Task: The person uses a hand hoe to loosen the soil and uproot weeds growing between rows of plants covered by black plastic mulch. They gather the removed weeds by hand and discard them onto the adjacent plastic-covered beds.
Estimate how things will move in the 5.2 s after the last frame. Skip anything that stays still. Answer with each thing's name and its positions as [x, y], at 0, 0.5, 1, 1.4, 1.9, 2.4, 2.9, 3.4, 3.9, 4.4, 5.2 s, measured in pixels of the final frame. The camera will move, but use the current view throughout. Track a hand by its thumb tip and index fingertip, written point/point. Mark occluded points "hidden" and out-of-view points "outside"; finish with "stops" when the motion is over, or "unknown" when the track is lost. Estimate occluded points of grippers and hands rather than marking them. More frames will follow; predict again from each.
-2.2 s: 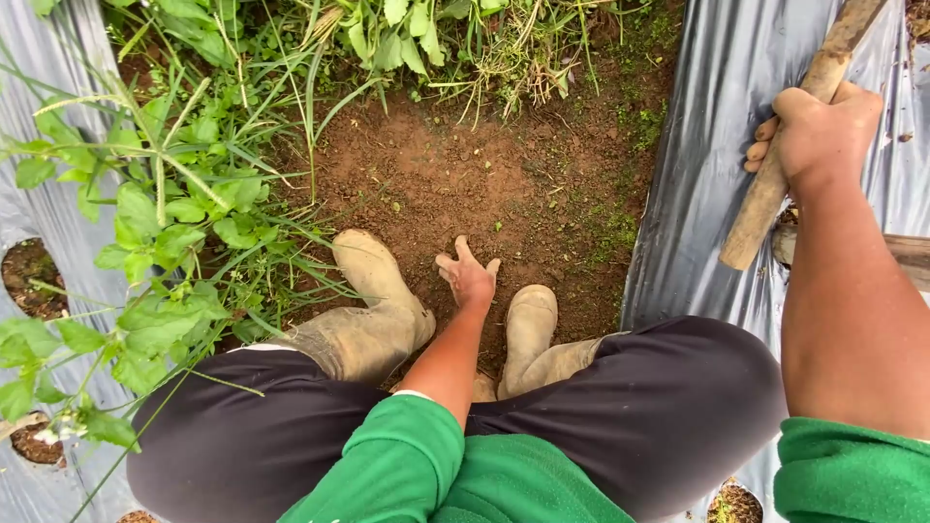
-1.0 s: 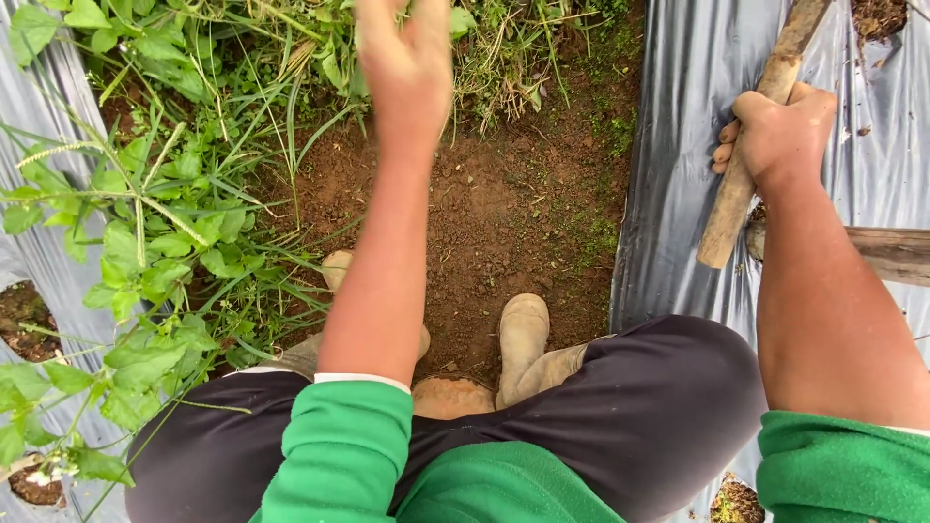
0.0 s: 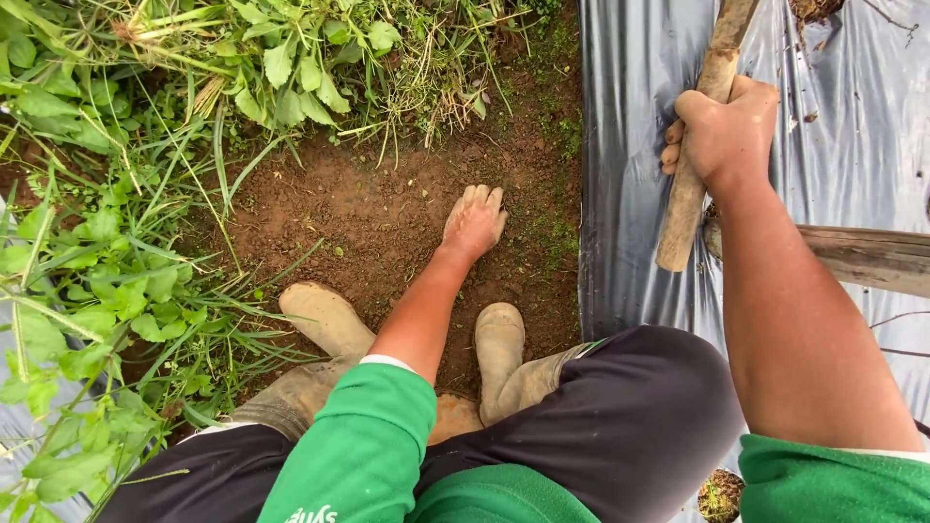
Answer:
curved hand hoe with wooden handle: [718, 73] [715, 77] [719, 72] [714, 77] [714, 72] [712, 74] [702, 75] [427, 263] [384, 300] [331, 263] [296, 231]
bunch of leafy weeds and grass with white flowers: [99, 327] [99, 327] [99, 327] [99, 327] [99, 327] [99, 327] [99, 327] [99, 327] [99, 327] [99, 327] [40, 316]
left hand: [499, 216]/[496, 197] [475, 249]/[481, 243] [416, 275]/[409, 267] [409, 269]/[412, 262] [450, 255]/[460, 221] [382, 52]/[344, 9] [162, 370]/[152, 291] [152, 362]/[148, 326] [70, 431]/[72, 393] [297, 356]/[286, 345] [125, 213]/[133, 192]
right hand: [684, 110]/[697, 120] [681, 112]/[692, 118] [688, 110]/[692, 119] [686, 114]/[698, 125] [682, 112]/[692, 121] [675, 109]/[684, 123] [673, 113]/[672, 127] [405, 299]/[423, 286] [365, 327]/[382, 313] [299, 277]/[333, 276] [282, 243]/[297, 249]

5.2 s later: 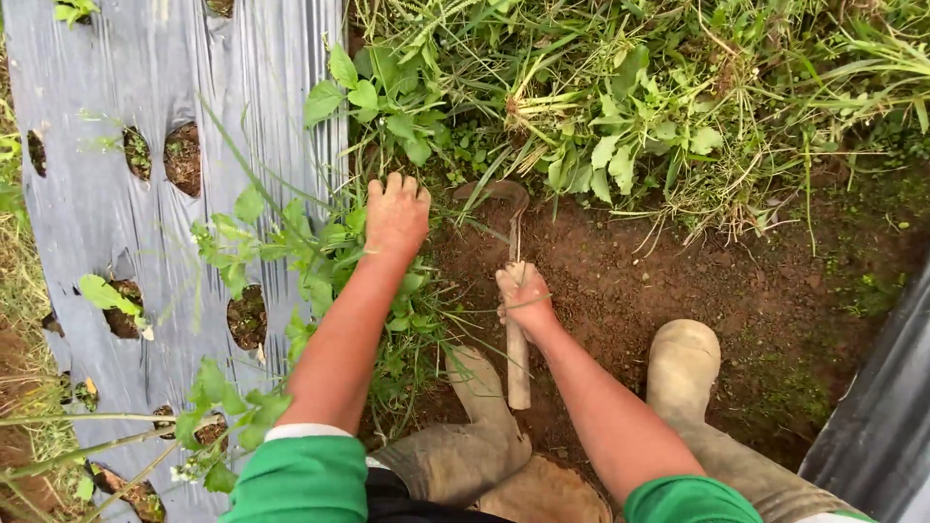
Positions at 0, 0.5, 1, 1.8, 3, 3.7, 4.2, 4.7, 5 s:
curved hand hoe with wooden handle: [516, 266] [505, 271] [512, 275] [491, 259] [520, 276] [496, 300] [499, 280] [517, 304] [497, 319]
left hand: [411, 213]/[419, 197] [402, 230]/[411, 214] [402, 232]/[409, 233] [421, 227]/[410, 214] [399, 297]/[415, 298] [408, 273]/[425, 238] [408, 256]/[407, 256] [394, 309]/[405, 309] [396, 317]/[379, 319]
right hand: [502, 273]/[508, 281] [497, 284]/[502, 291] [500, 283]/[506, 292] [482, 267]/[487, 272] [507, 284]/[514, 290] [487, 315]/[495, 316] [493, 297]/[496, 298] [507, 318]/[513, 319] [491, 334]/[491, 334]

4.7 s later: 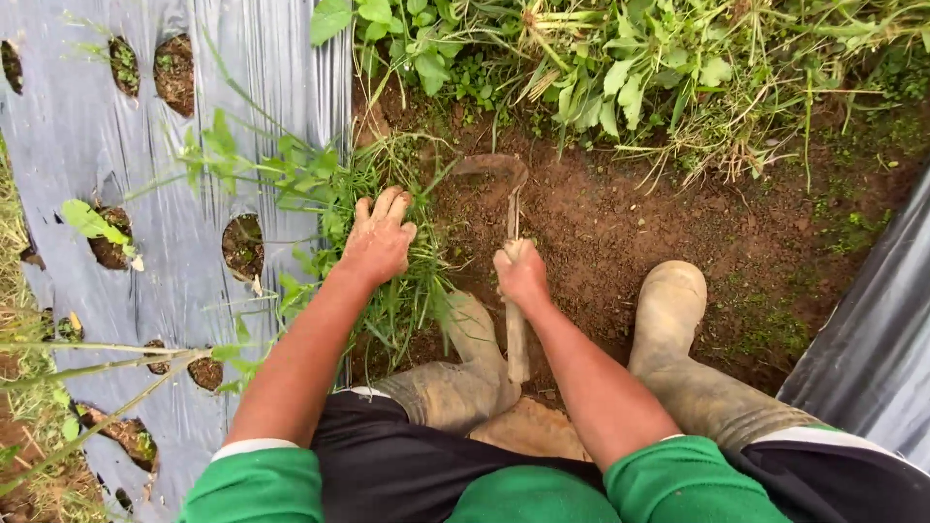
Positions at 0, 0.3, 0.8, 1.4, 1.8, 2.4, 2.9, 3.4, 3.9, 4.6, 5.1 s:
curved hand hoe with wooden handle: [513, 244] [494, 257] [494, 246] [468, 272] [504, 233] [469, 288] [505, 268] [504, 276] [488, 274] [512, 228] [525, 240]
bunch of leafy weeds and grass with white flowers: [340, 215] [348, 214] [326, 258] [331, 278] [329, 295] [350, 315] [333, 345] [363, 345] stops
left hand: [392, 241]/[402, 243] [394, 249]/[376, 253] [400, 239]/[374, 210] [385, 260]/[381, 256] [390, 257]/[384, 253] [411, 290]/[411, 282] [440, 343]/[415, 338] [442, 266]/[416, 261] [414, 273]/[414, 275] [417, 277]/[418, 276] [427, 287]/[425, 283]
right hand: [503, 257]/[509, 259] [487, 271]/[487, 272] [482, 260]/[481, 264] [462, 299]/[468, 279] [479, 263]/[483, 261] [465, 312]/[475, 291] [497, 284]/[499, 283] [497, 295]/[505, 295] [486, 289]/[488, 284] [497, 247]/[499, 243] [505, 258]/[512, 256]

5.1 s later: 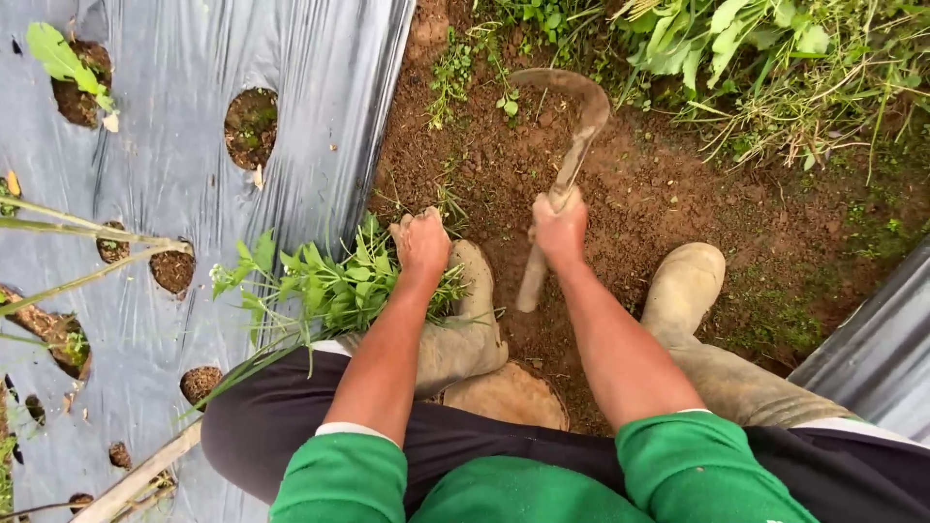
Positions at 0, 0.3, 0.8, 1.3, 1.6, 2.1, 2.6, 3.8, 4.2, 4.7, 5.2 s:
curved hand hoe with wooden handle: [559, 193] [533, 220] [516, 253] [498, 262] [500, 234] [501, 232] [513, 226] [550, 222] [542, 230] [528, 253] [554, 262]
bunch of leafy weeds and grass with white flowers: [353, 282] [348, 289] [340, 295] [325, 305] [331, 303] [335, 307] [348, 305] [326, 317] [359, 299] [366, 294] [351, 309]
left hand: [436, 227]/[434, 223] [437, 244]/[435, 240] [432, 289]/[426, 281] [399, 251]/[392, 241] [405, 253]/[404, 253] [423, 257]/[407, 258] [451, 259]/[447, 267] [443, 242]/[430, 248] [435, 235]/[421, 255] [418, 256]/[435, 256] [464, 258]/[444, 253]
right hand: [534, 208]/[540, 208] [522, 240]/[531, 232] [512, 273]/[512, 270] [496, 282]/[502, 276] [494, 245]/[490, 255] [499, 251]/[503, 245] [510, 241]/[518, 229] [545, 236]/[551, 230] [539, 245]/[541, 239] [522, 270]/[529, 260] [553, 287]/[564, 271]

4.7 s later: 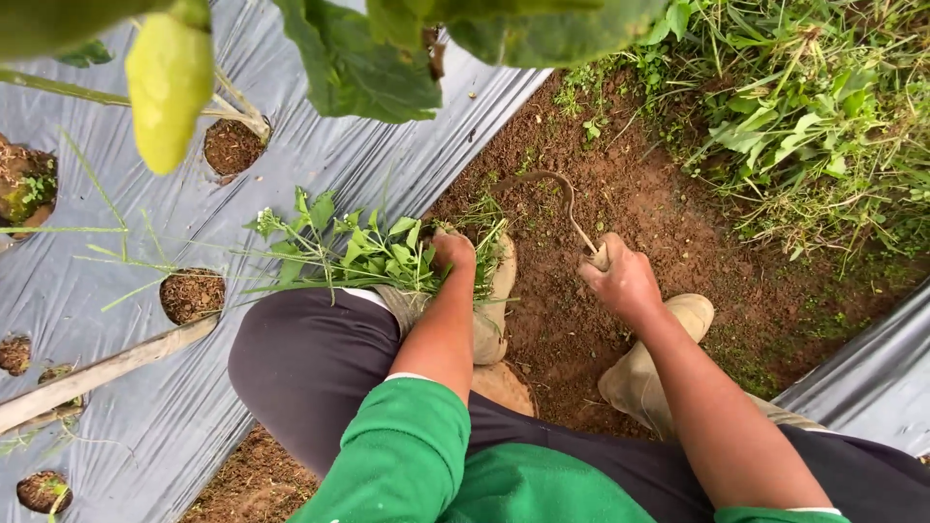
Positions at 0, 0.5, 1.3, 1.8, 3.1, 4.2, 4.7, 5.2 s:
curved hand hoe with wooden handle: [597, 254] [643, 262] [724, 276] [725, 282] [615, 240] [628, 225] [746, 295] [764, 279]
bunch of leafy weeds and grass with white flowers: [381, 256] [392, 257] [406, 249] stops
left hand: [435, 238]/[444, 245] [500, 249]/[475, 240] [480, 223]/[479, 240] [486, 230]/[482, 229] [496, 216]/[488, 214] [497, 219]/[486, 213] [506, 169]/[487, 199] [522, 226]/[513, 226]
right hand: [589, 267]/[594, 261] [639, 282]/[646, 273] [704, 292]/[738, 302] [702, 297]/[740, 303] [608, 258]/[618, 252] [628, 241]/[632, 238] [726, 305]/[757, 318] [739, 290]/[771, 307]

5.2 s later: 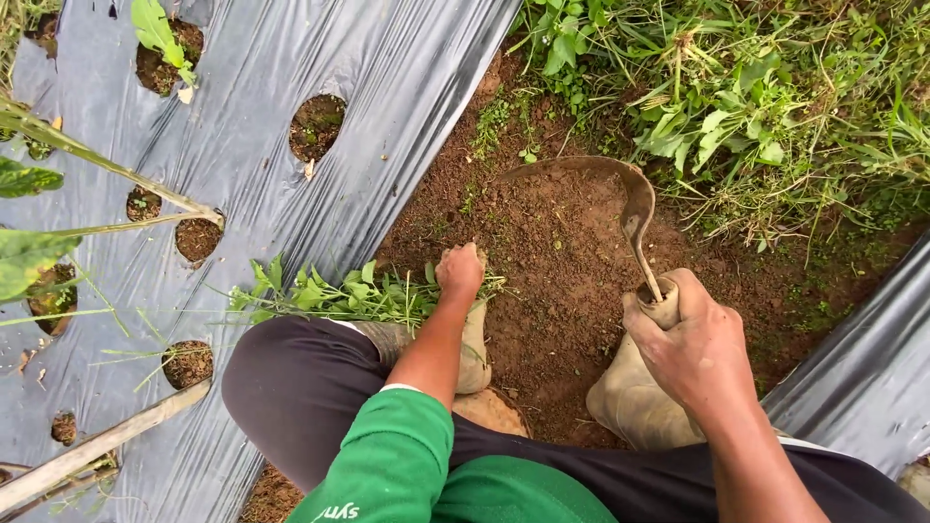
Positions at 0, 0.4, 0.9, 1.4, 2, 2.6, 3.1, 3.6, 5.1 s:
curved hand hoe with wooden handle: [655, 291] [661, 289] [672, 292] [672, 292] [659, 295] [660, 307] [664, 315] [637, 310] [664, 301]
bunch of leafy weeds and grass with white flowers: [366, 298] [366, 298] [366, 298] [366, 298] [354, 298] [362, 281] [386, 258] [381, 268] [424, 231]
left hand: [480, 257]/[473, 257] [472, 217]/[458, 197] [484, 236]/[480, 220] [473, 257]/[473, 254] [440, 337]/[450, 268] [427, 300]/[438, 273] [435, 289]/[498, 255] [393, 298]/[449, 305] [446, 270]/[451, 277]
right hand: [633, 304]/[666, 317] [637, 307]/[663, 303] [646, 303]/[671, 303] [650, 307]/[672, 306] [638, 310]/[667, 313] [639, 319]/[669, 318] [643, 327]/[670, 324] [618, 323]/[644, 320] [641, 319]/[666, 324]

